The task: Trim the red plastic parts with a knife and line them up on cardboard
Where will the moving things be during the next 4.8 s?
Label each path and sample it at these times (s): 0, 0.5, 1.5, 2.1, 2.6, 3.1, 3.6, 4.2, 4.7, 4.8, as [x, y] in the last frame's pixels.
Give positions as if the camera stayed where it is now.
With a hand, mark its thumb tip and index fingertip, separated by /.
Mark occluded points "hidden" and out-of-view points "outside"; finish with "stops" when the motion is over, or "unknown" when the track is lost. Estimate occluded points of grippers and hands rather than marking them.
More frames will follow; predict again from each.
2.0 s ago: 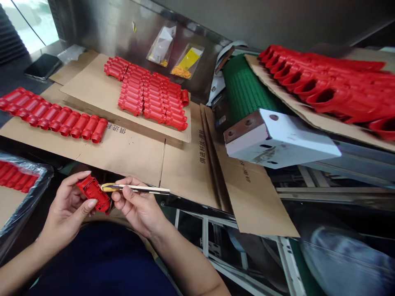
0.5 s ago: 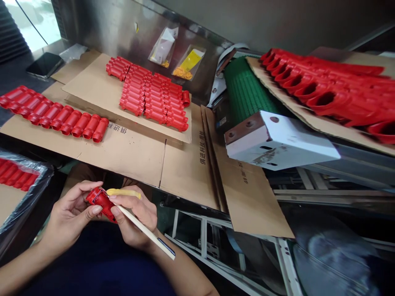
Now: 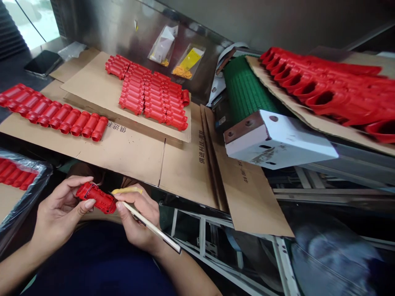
cream utility knife: [148, 224] [142, 228] [157, 204] [148, 232] [145, 230] [163, 232] [184, 213] [193, 212] [126, 146] [133, 146]
red plastic tube part: [97, 197] [101, 204] [101, 205] [105, 201] [104, 204] [108, 194] [92, 125] [109, 132] stops
red plastic tube part: [115, 70] [115, 70] [115, 70] [115, 70] [115, 70] [115, 70] [115, 70] [119, 61] [90, 175] [90, 181]
left hand: [98, 198]/[94, 181] [100, 203]/[98, 185] [94, 196]/[96, 180] [101, 199]/[100, 180] [101, 200]/[101, 182] [106, 184]/[104, 169] [120, 127]/[116, 124] [124, 69]/[113, 65] [89, 178]/[95, 169] [88, 187]/[93, 178]
right hand: [118, 204]/[113, 199] [112, 208]/[106, 200] [135, 209]/[132, 201] [118, 211]/[113, 202] [115, 210]/[110, 202] [132, 199]/[132, 191] [160, 193]/[154, 188] [170, 189]/[157, 194] [111, 150]/[108, 137] [115, 154]/[110, 144]

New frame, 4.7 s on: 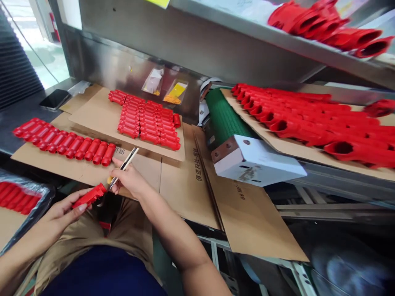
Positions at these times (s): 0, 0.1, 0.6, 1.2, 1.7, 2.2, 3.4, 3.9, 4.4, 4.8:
cream utility knife: [124, 167] [130, 167] [153, 228] [155, 244] [155, 237] [146, 243] [141, 264] [143, 262] [156, 239] [138, 255]
red plastic tube part: [90, 197] [89, 203] [110, 213] [110, 216] [109, 211] [105, 212] [98, 213] [98, 213] [100, 212] [101, 217]
left hand: [89, 200]/[95, 190] [87, 210]/[92, 200] [102, 219]/[97, 210] [110, 225]/[102, 206] [98, 215]/[98, 204] [104, 204]/[96, 199] [96, 204]/[97, 195] [97, 204]/[98, 195] [98, 206]/[95, 198] [103, 218]/[97, 214]
right hand: [110, 172]/[108, 159] [114, 176]/[110, 165] [121, 216]/[124, 221] [125, 223]/[126, 230] [123, 217]/[123, 224] [114, 225]/[115, 232] [111, 248]/[104, 239] [111, 248]/[106, 239] [130, 219]/[128, 212] [112, 230]/[108, 221]

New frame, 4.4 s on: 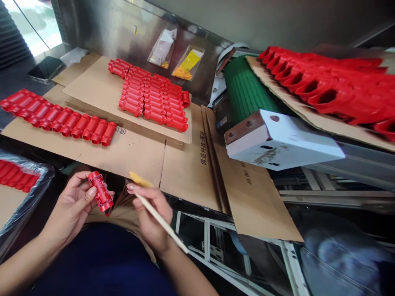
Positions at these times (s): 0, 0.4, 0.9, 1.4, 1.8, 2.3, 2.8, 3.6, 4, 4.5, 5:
cream utility knife: [159, 219] [140, 233] [142, 236] [160, 219] [148, 196] [152, 204] [150, 236] [149, 237] [154, 233] [149, 245] [151, 239]
red plastic tube part: [101, 192] [101, 197] [102, 196] [105, 202] [105, 207] [96, 203] [93, 199] [92, 200] [94, 201] [96, 197] [93, 194]
left hand: [98, 186]/[95, 178] [104, 198]/[97, 194] [104, 198]/[98, 194] [103, 196]/[101, 181] [103, 203]/[105, 188] [100, 207]/[104, 187] [104, 199]/[101, 191] [101, 201]/[97, 191] [103, 200]/[98, 191] [99, 195]/[94, 179] [93, 194]/[90, 174]
right hand: [132, 199]/[130, 192] [113, 210]/[109, 201] [116, 210]/[112, 202] [128, 195]/[122, 193] [123, 191]/[121, 197] [116, 199]/[118, 203] [117, 218]/[111, 207] [117, 216]/[111, 209] [120, 217]/[117, 208] [117, 218]/[111, 211] [119, 218]/[113, 208]

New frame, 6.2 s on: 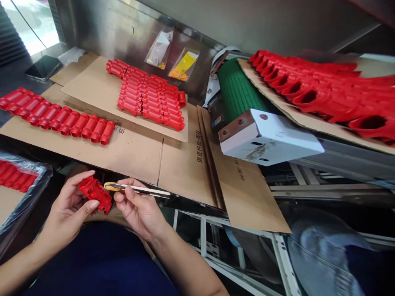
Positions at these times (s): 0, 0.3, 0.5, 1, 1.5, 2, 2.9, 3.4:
cream utility knife: [141, 190] [139, 216] [160, 204] [142, 225] [142, 225] [149, 237] [135, 248] [161, 213]
red plastic tube part: [96, 194] [94, 191] [97, 194] [103, 201] [104, 201] [104, 200] [98, 198] [105, 203]
left hand: [98, 197]/[92, 173] [95, 191]/[91, 172] [94, 187]/[95, 174] [103, 200]/[100, 186] [105, 202]/[102, 187] [106, 203]/[101, 186] [105, 203]/[100, 190] [100, 201]/[98, 187]
right hand: [126, 186]/[121, 184] [135, 227]/[125, 227] [129, 200]/[126, 196] [115, 209]/[110, 198] [116, 207]/[112, 198] [119, 211]/[114, 201] [112, 210]/[106, 203] [133, 207]/[129, 201]

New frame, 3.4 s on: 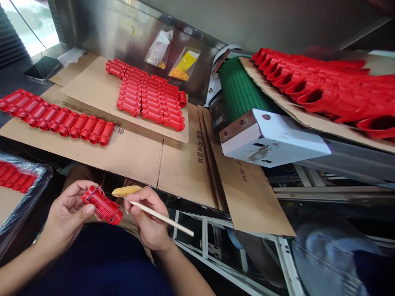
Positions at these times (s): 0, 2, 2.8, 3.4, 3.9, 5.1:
cream utility knife: [159, 216] [188, 204] [164, 214] [152, 221] [145, 225] [151, 241]
red plastic tube part: [102, 206] [118, 135] stops
red plastic tube part: [115, 69] [120, 49] [121, 202] [111, 201] [110, 197] [104, 195]
left hand: [98, 203]/[96, 188] [118, 70]/[109, 68] [102, 188]/[98, 201] [109, 195]/[98, 187] [107, 185]/[104, 174] [101, 186]/[104, 176]
right hand: [131, 210]/[127, 203] [165, 190]/[159, 189] [132, 200]/[130, 210] [119, 206]/[123, 210] [113, 210]/[115, 216] [116, 228]/[112, 217]

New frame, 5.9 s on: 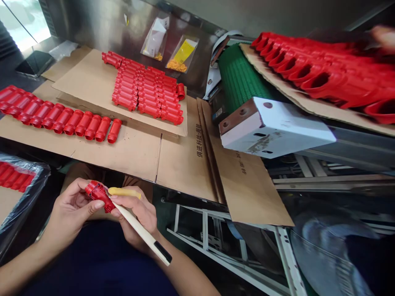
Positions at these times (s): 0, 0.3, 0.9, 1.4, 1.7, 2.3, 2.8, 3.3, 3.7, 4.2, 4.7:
cream utility knife: [141, 231] [141, 234] [142, 234] [154, 227] [162, 198] [148, 235] [146, 228] [148, 233] [140, 244] [138, 189] [155, 214]
red plastic tube part: [101, 196] [101, 196] [100, 197] [103, 201] [100, 206] [91, 194] [90, 195] [88, 193] [92, 191] [96, 195] [102, 196]
left hand: [105, 197]/[98, 193] [107, 199]/[99, 198] [106, 199]/[99, 196] [103, 198]/[93, 187] [100, 191]/[106, 180] [102, 195]/[99, 187] [102, 198]/[99, 189] [97, 196]/[97, 187] [99, 190]/[91, 172] [106, 201]/[94, 178] [99, 194]/[95, 178]
right hand: [113, 210]/[110, 199] [113, 209]/[108, 200] [114, 211]/[111, 203] [124, 207]/[122, 199] [127, 188]/[124, 187] [117, 215]/[112, 203] [114, 212]/[109, 203] [116, 214]/[114, 205] [115, 215]/[105, 210] [125, 187]/[121, 185] [128, 194]/[125, 188]

